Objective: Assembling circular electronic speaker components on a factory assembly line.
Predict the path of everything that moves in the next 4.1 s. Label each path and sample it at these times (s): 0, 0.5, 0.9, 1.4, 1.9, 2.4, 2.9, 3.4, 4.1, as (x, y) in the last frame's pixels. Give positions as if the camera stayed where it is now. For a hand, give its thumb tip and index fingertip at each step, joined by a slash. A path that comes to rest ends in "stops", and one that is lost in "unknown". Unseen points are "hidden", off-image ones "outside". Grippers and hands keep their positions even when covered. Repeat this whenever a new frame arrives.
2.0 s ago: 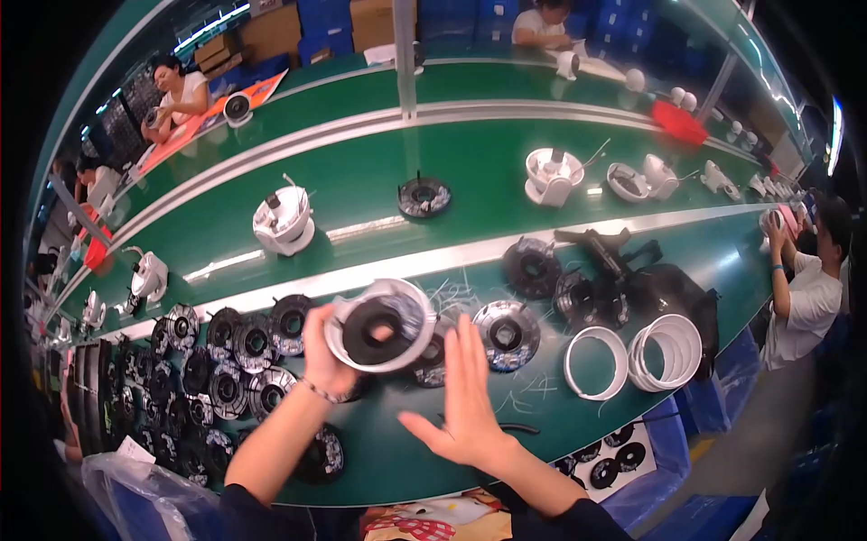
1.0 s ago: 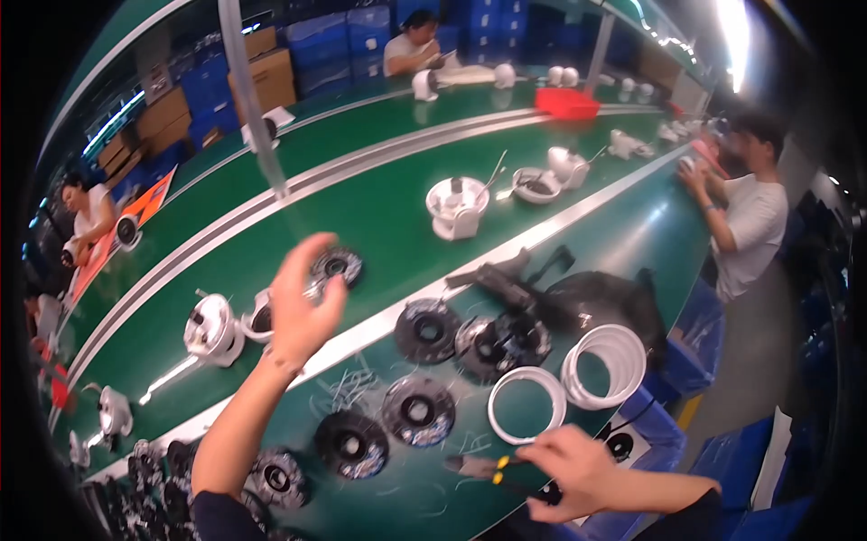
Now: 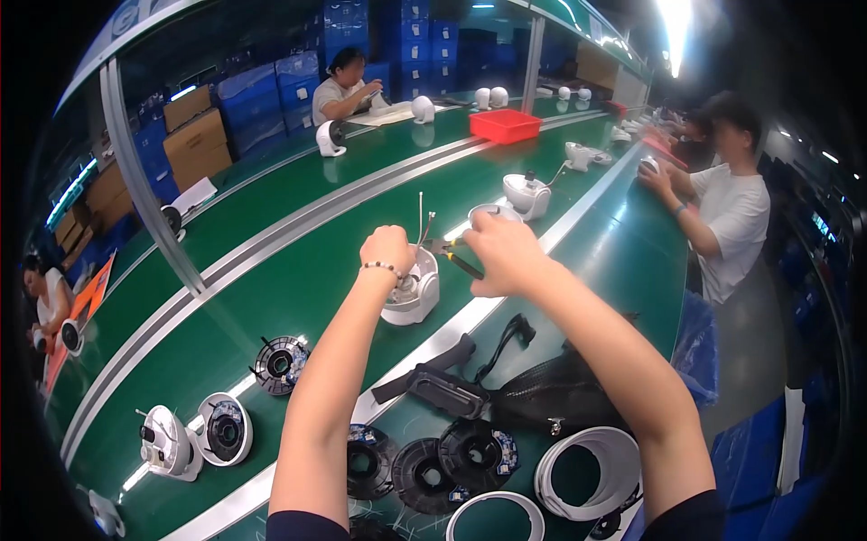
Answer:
black and yellow cutting pliers: (454, 253) (462, 243) (464, 241) (481, 227) (576, 230) (651, 470) outside outside (338, 432)
black disc with circuit board: (280, 365) (280, 365) (280, 365) (280, 365) (280, 365) (395, 297) (349, 456) outside hidden
left hand: (408, 249)/(402, 247) (423, 246)/(416, 242) (438, 238)/(428, 233) (461, 231)/(452, 227) (392, 481)/(392, 477) (378, 309)/(349, 281) (298, 497)/(300, 450) outside (294, 310)/(297, 293)
right hand: (484, 281)/(477, 245) (495, 267)/(488, 238) (498, 262)/(488, 240) (515, 246)/(506, 232) (611, 269)/(600, 211) (649, 521)/(670, 451) outside outside (361, 472)/(360, 406)

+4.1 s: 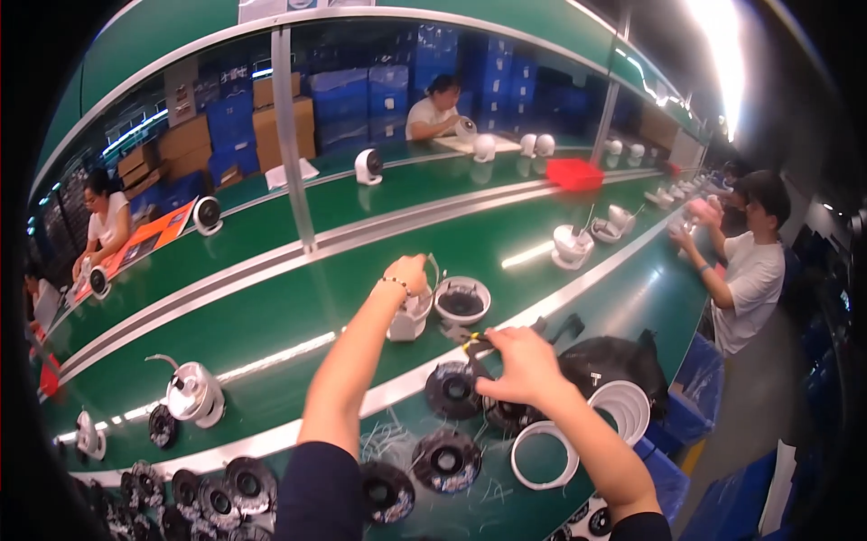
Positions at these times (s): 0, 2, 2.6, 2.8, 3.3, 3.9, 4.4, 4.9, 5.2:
black and yellow cutting pliers: (475, 348) (271, 337) (264, 334) (267, 336) (296, 312) (412, 529) (482, 538) outside outside
black disc with circuit board: (163, 425) (163, 425) (163, 425) (163, 425) (163, 425) (252, 401) (240, 461) (305, 515) (288, 533)
white plastic ring: (545, 454) (545, 454) (545, 454) (545, 454) (545, 454) (545, 454) (545, 454) (546, 457) (423, 477)
left hand: (420, 276)/(422, 264) (241, 365)/(240, 358) (250, 341)/(250, 341) (257, 336)/(256, 336) (247, 343)/(251, 343) (256, 398)/(242, 383) (220, 450)/(220, 422) (317, 521)/(310, 485) (316, 537)/(303, 503)
right hand: (484, 381)/(493, 333) (321, 348)/(292, 310) (298, 333)/(274, 314) (301, 337)/(278, 319) (333, 316)/(311, 294) outside/(458, 504) outside/(509, 528) (545, 485)/(554, 479) (449, 522)/(458, 503)

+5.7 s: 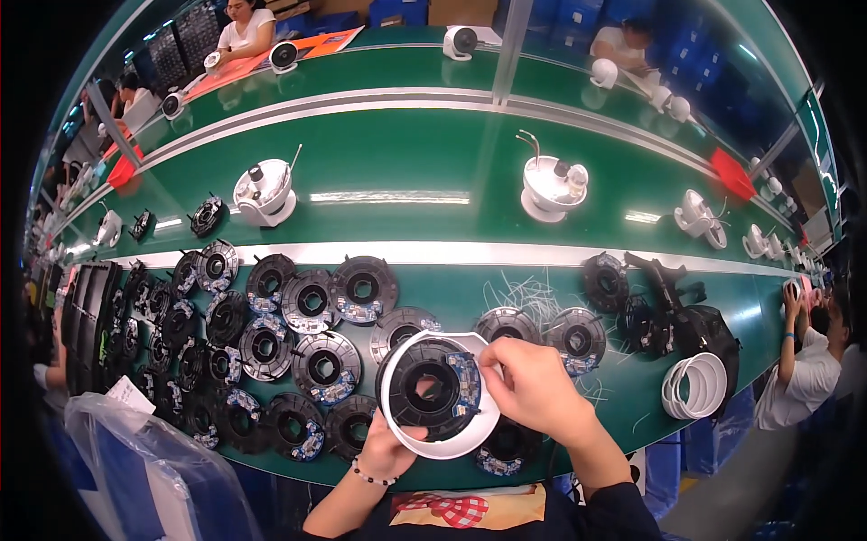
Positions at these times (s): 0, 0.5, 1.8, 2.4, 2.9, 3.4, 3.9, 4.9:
black and yellow cutting pliers: (573, 421) (573, 421) (573, 421) (573, 421) (573, 421) (573, 421) (573, 421) (617, 297)
black disc with circuit board: (431, 388) (416, 391) (437, 375) (447, 375) (453, 377) (542, 274) (523, 195) (545, 191)
white plastic ring: (442, 395) (428, 391) (463, 380) (448, 383) (451, 384) (539, 274) (523, 195) (549, 192)
left hand: (427, 432)/(418, 368) (359, 384)/(417, 350) (388, 381)/(440, 345) (368, 367)/(447, 348) (408, 388)/(458, 347) (495, 240)/(518, 246) (505, 191)/(489, 187) (438, 178)/(444, 174)
right hand: (488, 369)/(490, 362) (463, 360)/(466, 312) (454, 447)/(483, 323) (425, 446)/(479, 326) (429, 442)/(479, 329) (546, 408)/(625, 348) (573, 451)/(613, 418) (614, 356)/(643, 287)

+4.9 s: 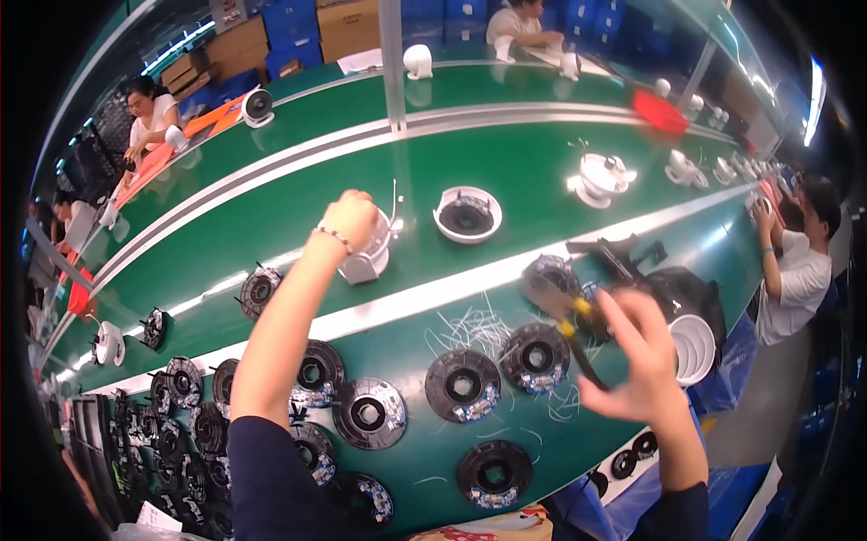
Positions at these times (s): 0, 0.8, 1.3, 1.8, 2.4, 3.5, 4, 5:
black and yellow cutting pliers: (576, 322) (439, 215) (435, 222) (544, 361) (504, 457) stops
black disc with circuit board: (261, 292) (261, 292) (261, 292) (261, 292) (319, 274) (315, 477) (308, 471) (336, 457)
white plastic ring: (691, 349) (691, 349) (691, 349) (691, 349) (691, 349) (335, 472) (323, 475) (349, 456)
left hand: (366, 227)/(372, 221) (400, 215)/(399, 216) (409, 215)/(407, 216) (410, 322)/(406, 314) (307, 275)/(292, 252) (325, 443)/(344, 429) (284, 452)/(321, 427) (308, 437)/(350, 418)
right hand: (593, 373)/(605, 296) (466, 243)/(464, 206) (463, 241)/(468, 222) (593, 408)/(582, 340) (537, 461)/(560, 428) (405, 461)/(387, 396) (396, 452)/(364, 408) (368, 503)/(356, 399)

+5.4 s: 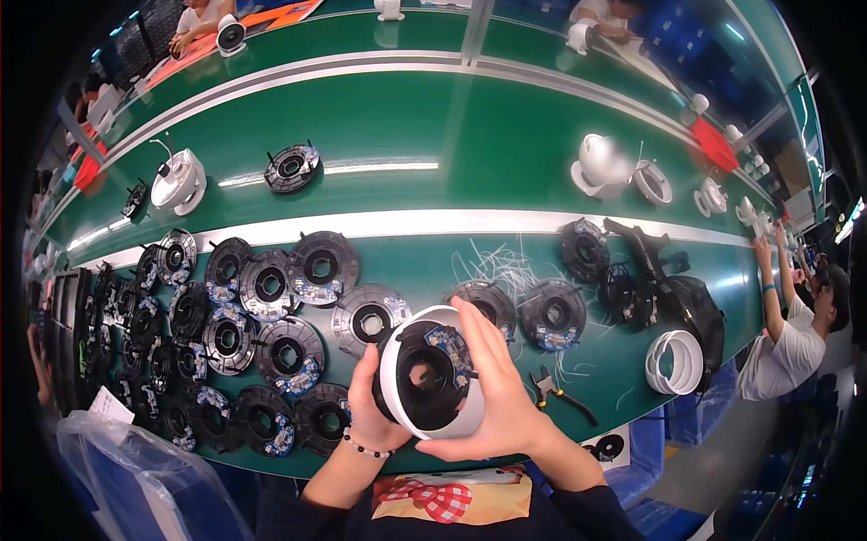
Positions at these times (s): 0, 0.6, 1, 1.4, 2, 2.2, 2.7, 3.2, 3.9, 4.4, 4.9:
black disc with circuit board: (423, 375) (428, 370) (431, 385) (472, 377) (444, 364) (493, 249) (507, 154) (550, 165) stops
white plastic ring: (433, 375) (430, 370) (449, 391) (484, 388) (448, 366) (497, 248) (508, 153) (551, 165) stops
black disc with circuit board: (291, 168) (291, 168) (291, 168) (291, 168) (291, 168) (291, 168) (291, 168) (432, 160) (363, 397) (390, 402) (395, 366)
white plastic ring: (673, 361) (673, 361) (673, 361) (673, 361) (673, 361) (673, 361) (673, 361) (690, 359) (398, 387) (417, 404) (413, 369)
left hand: (354, 342)/(421, 327) (350, 343)/(431, 325) (338, 388)/(419, 330) (384, 432)/(430, 311) (416, 349)/(444, 315) (415, 212)/(440, 211) (462, 138)/(458, 141) (383, 150)/(375, 139) (385, 371)/(374, 343) (401, 381)/(396, 344) (369, 396)/(387, 359)
right hand: (426, 442)/(470, 302) (413, 431)/(475, 304) (369, 432)/(446, 326) (407, 435)/(474, 315) (418, 420)/(483, 314) (495, 401)/(586, 323) (652, 393)/(703, 364) (664, 378)/(721, 352) (413, 445)/(418, 322) (463, 442)/(411, 345) (410, 436)/(448, 296)

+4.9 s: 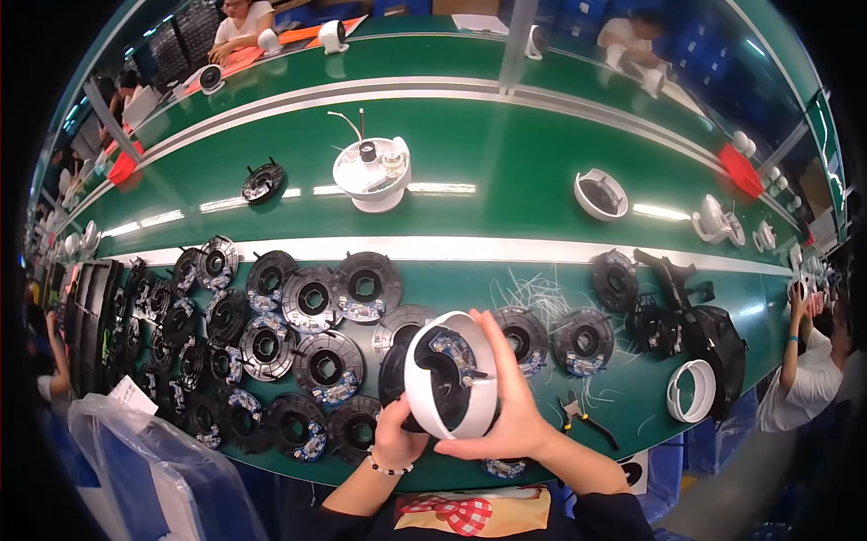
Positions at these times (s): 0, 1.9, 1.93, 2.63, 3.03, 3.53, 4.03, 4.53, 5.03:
black and yellow cutting pliers: (580, 421) (580, 421) (580, 421) (580, 421) (576, 423) (607, 209) (548, 138) (556, 142) (592, 133)
black disc with circuit board: (433, 376) (453, 395) (454, 395) (275, 195) (292, 186) (327, 182) stops
white plastic ring: (452, 377) (451, 399) (452, 400) (277, 193) (292, 186) (327, 182) stops
left hand: (406, 403)/(426, 369) (408, 397)/(465, 347) (418, 411)/(470, 348) (245, 186)/(258, 180) (261, 180)/(267, 183) (486, 160)/(489, 150) (500, 154)/(500, 154) (517, 157)/(516, 158) (527, 154)/(527, 157)
right hand: (441, 443)/(489, 313) (423, 451)/(491, 345) (421, 451)/(491, 347) (577, 445)/(628, 401) (557, 468)/(604, 427) (624, 272)/(642, 196) (586, 149)/(559, 125) (591, 163)/(566, 133) (626, 157)/(606, 125)

